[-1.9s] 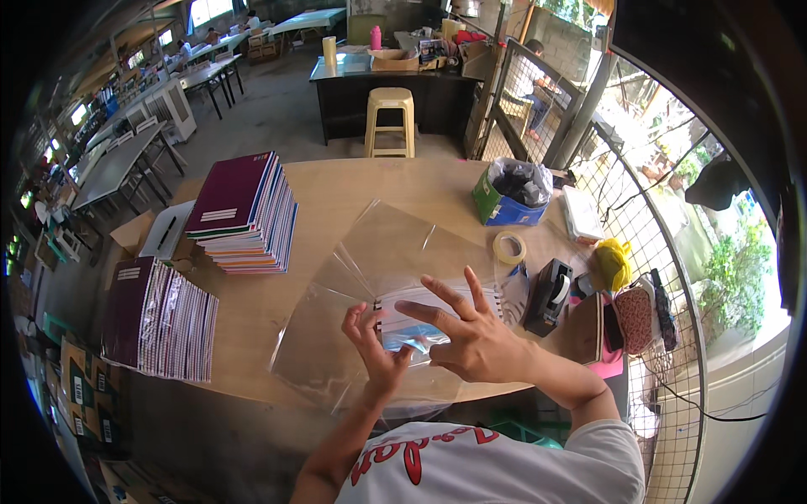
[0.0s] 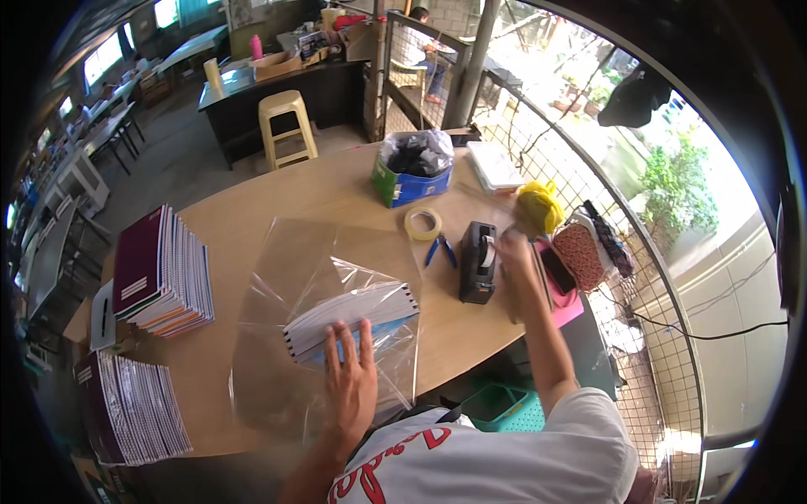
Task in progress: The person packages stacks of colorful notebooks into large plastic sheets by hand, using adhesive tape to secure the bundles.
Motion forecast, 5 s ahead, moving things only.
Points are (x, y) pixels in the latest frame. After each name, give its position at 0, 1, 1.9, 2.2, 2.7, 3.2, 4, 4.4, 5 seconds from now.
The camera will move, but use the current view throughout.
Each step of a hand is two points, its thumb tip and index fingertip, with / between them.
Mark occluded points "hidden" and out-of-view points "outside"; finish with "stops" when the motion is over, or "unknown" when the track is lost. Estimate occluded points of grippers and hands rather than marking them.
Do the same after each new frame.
plastic-wrapped notebook bundle: (352, 325) (342, 329) (345, 341) (355, 331) (353, 331) (350, 328) (353, 328) (352, 323) (363, 317)
piece of clear tape: (494, 247) (370, 320) hidden hidden hidden hidden hidden hidden hidden
left hand: (375, 359)/(377, 319) (366, 355)/(360, 320) (289, 361)/(237, 266) (350, 357)/(338, 329) (328, 342)/(315, 338) (323, 321)/(311, 310) (322, 321)/(324, 322) (335, 331)/(342, 285) (341, 336)/(347, 286)
right hand: (507, 235)/(513, 239) (376, 319)/(388, 233) (407, 344)/(399, 315) (404, 343)/(380, 312) (394, 300)/(396, 292) (385, 291)/(390, 267) (376, 346)/(366, 339) (387, 339)/(368, 333) (491, 283)/(489, 288)

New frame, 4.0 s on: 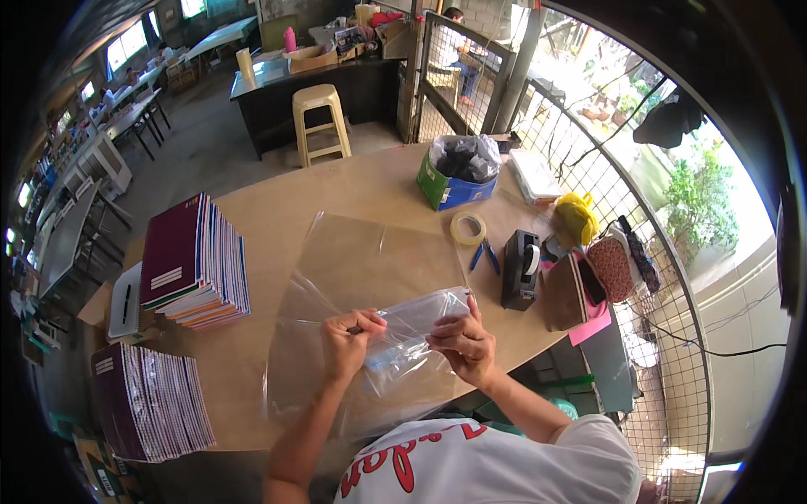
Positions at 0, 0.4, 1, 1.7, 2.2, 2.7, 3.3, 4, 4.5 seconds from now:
plastic-wrapped notebook bundle: (414, 333) (409, 327) (421, 321) (416, 322) (425, 318) (412, 340) (416, 339) (409, 326) (410, 328)
piece of clear tape: hidden hidden (527, 281) (422, 326) hidden hidden hidden hidden hidden
left hand: (376, 324)/(379, 325) (393, 335)/(398, 289) (396, 339)/(404, 290) (412, 339)/(409, 290) (398, 371)/(345, 307) (385, 371)/(323, 312) (400, 377)/(364, 320) (407, 354)/(358, 331) (400, 387)/(388, 331)
right hand: (432, 349)/(426, 343) (436, 342)/(420, 337) (526, 288)/(524, 293) (419, 330)/(424, 342) (458, 345)/(426, 324) (468, 349)/(483, 293) (455, 352)/(462, 286) (488, 337)/(492, 331) (473, 349)/(452, 325)

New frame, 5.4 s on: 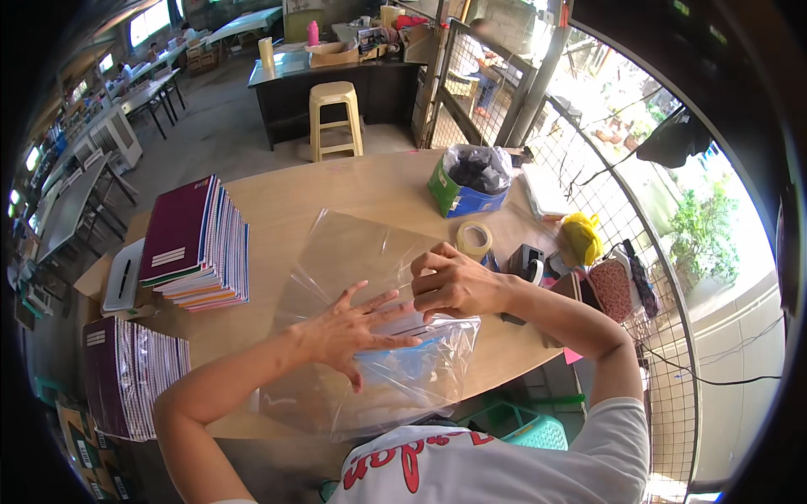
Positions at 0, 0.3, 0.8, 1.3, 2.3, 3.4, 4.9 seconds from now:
piece of clear tape: hidden hidden hidden (541, 286) (416, 313) hidden hidden
left hand: (353, 393)/(418, 342) (355, 393)/(421, 348) (396, 394)/(418, 335) (386, 396)/(412, 335) (381, 396)/(424, 343) (394, 345)/(389, 339) (385, 310)/(381, 293)
right hand: (427, 321)/(425, 309) (416, 329)/(403, 316) (405, 318)/(399, 224) (538, 285)/(540, 294) (416, 315)/(413, 238) (455, 327)/(456, 319) (442, 295)/(434, 284)

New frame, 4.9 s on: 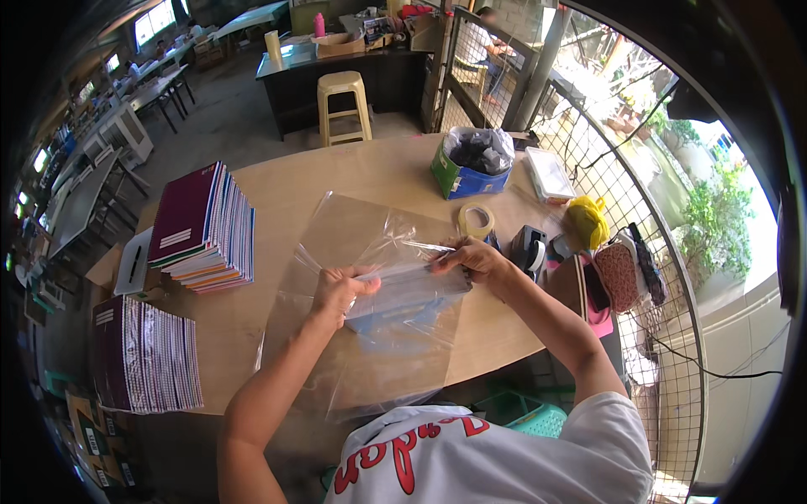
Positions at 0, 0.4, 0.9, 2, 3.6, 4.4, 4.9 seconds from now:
plastic-wrapped notebook bundle: (403, 300) (405, 304) (401, 296) (407, 287) (409, 332) (87, 349) (99, 359)
left hand: (377, 284)/(374, 268) (366, 286)/(374, 281) (353, 289)/(363, 284) (387, 310)/(396, 262) (322, 321)/(337, 312) (58, 339)/(66, 342) (145, 240)/(140, 248)
right hand: (434, 270)/(427, 260) (440, 279)/(435, 267) (434, 292)/(433, 276) (446, 328)/(434, 317) (473, 289)/(443, 305) (97, 379)/(85, 331) (196, 205)/(225, 192)

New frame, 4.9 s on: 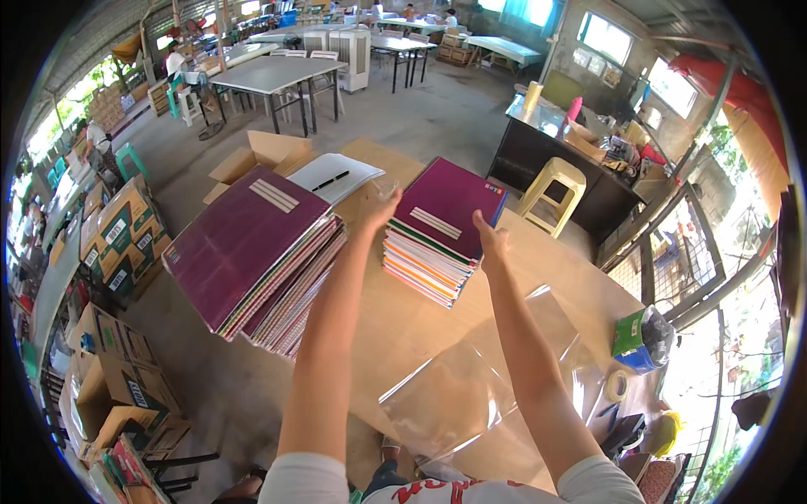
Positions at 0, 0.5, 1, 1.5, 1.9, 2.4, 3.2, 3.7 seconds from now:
stack of notebooks with purple and blue covers: (449, 210) (470, 217) (471, 217) (487, 266) (570, 396) (583, 423) (567, 425) (531, 425)
left hand: (404, 193)/(383, 189) (449, 207)/(431, 204) (446, 207)/(422, 196) (432, 330)/(417, 271) (542, 406)/(555, 368) (562, 437)/(569, 376) (546, 439)/(556, 392) (539, 403)/(518, 395)
right hand: (476, 215)/(497, 225) (486, 227)/(482, 233) (489, 223)/(484, 228) (519, 281)/(511, 286) (617, 420)/(611, 387) (587, 447)/(612, 426) (565, 447)/(580, 429) (568, 419)/(548, 425)

